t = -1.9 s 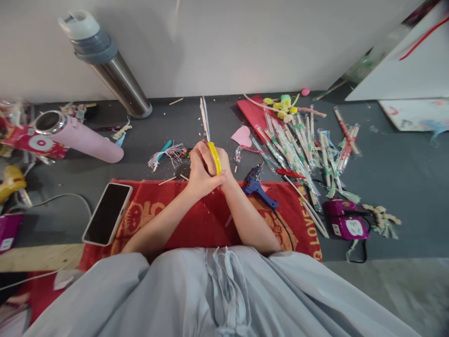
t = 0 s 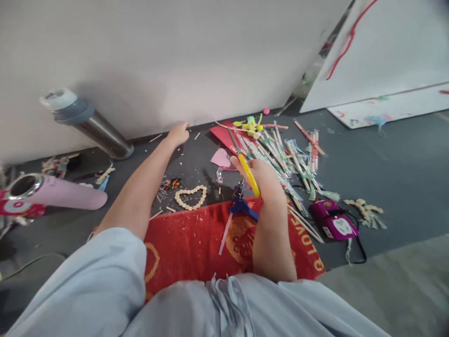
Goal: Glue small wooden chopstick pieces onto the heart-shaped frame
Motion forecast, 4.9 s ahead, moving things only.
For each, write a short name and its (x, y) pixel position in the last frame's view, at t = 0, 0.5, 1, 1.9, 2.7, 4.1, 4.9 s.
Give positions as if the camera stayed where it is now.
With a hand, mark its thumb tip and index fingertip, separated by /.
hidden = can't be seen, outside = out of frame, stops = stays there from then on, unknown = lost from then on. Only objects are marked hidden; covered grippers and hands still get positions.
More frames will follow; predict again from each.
scissors with yellow and red handles: (241, 159) (252, 159) (253, 159) (252, 158) (251, 159) (247, 160) (231, 164)
left hand: (186, 133)/(189, 126) (187, 127)/(191, 122) (188, 131)/(193, 127) (195, 126)/(198, 124) (188, 129)/(193, 131) (190, 143)/(192, 144) (172, 149)/(175, 148)
right hand: (229, 158)/(241, 179) (240, 157)/(257, 178) (240, 158)/(257, 177) (240, 157)/(259, 175) (237, 159)/(258, 175) (232, 159)/(250, 177) (219, 164)/(238, 179)

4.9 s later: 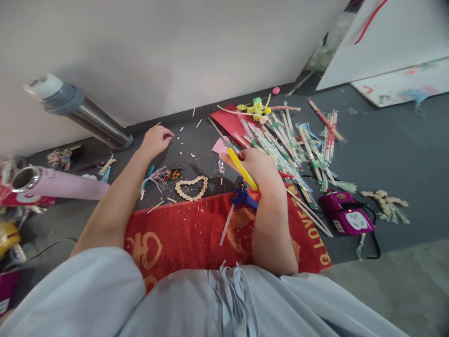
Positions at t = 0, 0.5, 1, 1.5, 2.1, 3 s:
left hand: (170, 139)/(175, 138) (180, 140)/(182, 140) (185, 148)/(188, 150) (181, 153)/(183, 156) (184, 147)/(187, 145) (187, 151)/(188, 152)

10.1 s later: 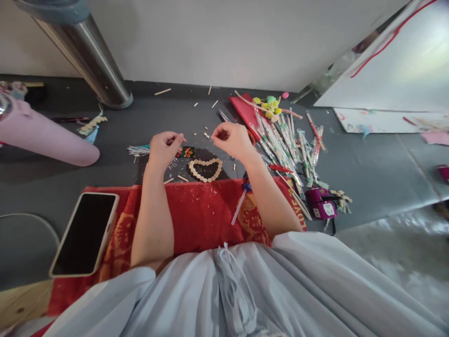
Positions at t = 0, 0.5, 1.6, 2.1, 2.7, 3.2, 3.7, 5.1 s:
blue hot glue gun: (247, 183) (247, 183) (247, 183) (251, 177) (250, 177) (261, 174) (278, 158) (247, 162)
small wooden chopstick piece: (212, 138) (218, 151) (214, 153) (211, 154) stops
left hand: (182, 136)/(185, 143) (221, 154)/(213, 157) (218, 158)/(212, 156) (211, 155)/(208, 155) (213, 152)/(207, 153) (212, 153)/(207, 152) stops
right hand: (213, 138)/(214, 139) (219, 152)/(227, 151) (213, 154)/(218, 150) (253, 180)/(255, 179) (255, 188)/(258, 179) (261, 184)/(264, 175) (272, 166)/(261, 163) (244, 170)/(235, 183)

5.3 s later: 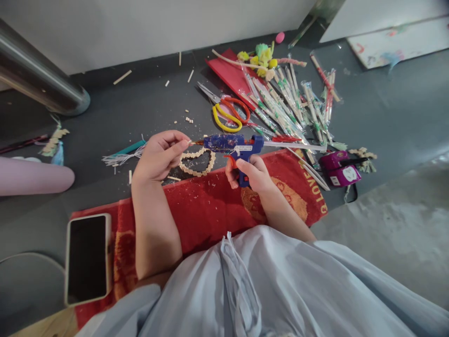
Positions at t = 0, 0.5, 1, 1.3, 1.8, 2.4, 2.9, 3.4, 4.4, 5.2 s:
blue hot glue gun: (239, 147) (241, 146) (248, 143) (260, 149) (247, 158) (237, 163) stops
small wooden chopstick piece: (192, 143) (191, 142) (191, 142) (189, 139) (188, 139) (186, 139) (185, 138) (185, 140) (186, 142) (189, 151)
small wooden chopstick piece: hidden hidden hidden hidden (188, 122) (188, 122) (186, 125) (179, 141) (182, 142) (184, 154)
left hand: (195, 145)/(186, 143) (192, 145)/(187, 144) (193, 143)/(187, 143) (190, 142)/(186, 142) (187, 141)/(185, 142) (184, 139)/(184, 143) (184, 137)/(182, 141) (188, 139)/(183, 144) (191, 141)/(184, 146) (193, 153)/(189, 156)
right hand: (235, 160)/(230, 176) (237, 160)/(231, 175) (242, 156)/(234, 167) (253, 159)/(257, 148) (246, 144)/(244, 138) (193, 122)/(192, 122) (187, 125)/(194, 127) (183, 139)/(187, 141) (184, 142)/(186, 141) (188, 155)/(185, 154)

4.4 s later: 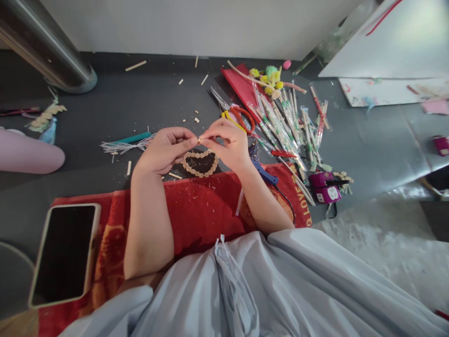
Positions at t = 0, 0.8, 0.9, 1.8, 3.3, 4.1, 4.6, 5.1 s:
blue hot glue gun: (257, 166) (257, 166) (257, 166) (257, 166) (257, 166) (253, 165) (268, 159) (265, 140)
small wooden chopstick piece: (198, 140) (200, 150) (200, 149) (200, 144) (200, 140) (198, 139) stops
small wooden chopstick piece: (200, 139) (202, 151) (202, 151) (202, 144) (202, 141) (201, 140) (200, 138) (199, 136)
left hand: (203, 140)/(195, 144) (204, 152)/(198, 155) (204, 152)/(199, 155) (210, 148)/(200, 146) (205, 144)/(197, 144) (201, 142)/(197, 141) (199, 140)/(195, 139) (198, 139)/(195, 138)
right hand: (197, 140)/(198, 140) (200, 153)/(195, 151) (200, 153)/(196, 152) (201, 145)/(200, 145) (200, 143)/(197, 141) (258, 176)/(262, 167) (267, 170)/(266, 158) (261, 152)/(245, 159)

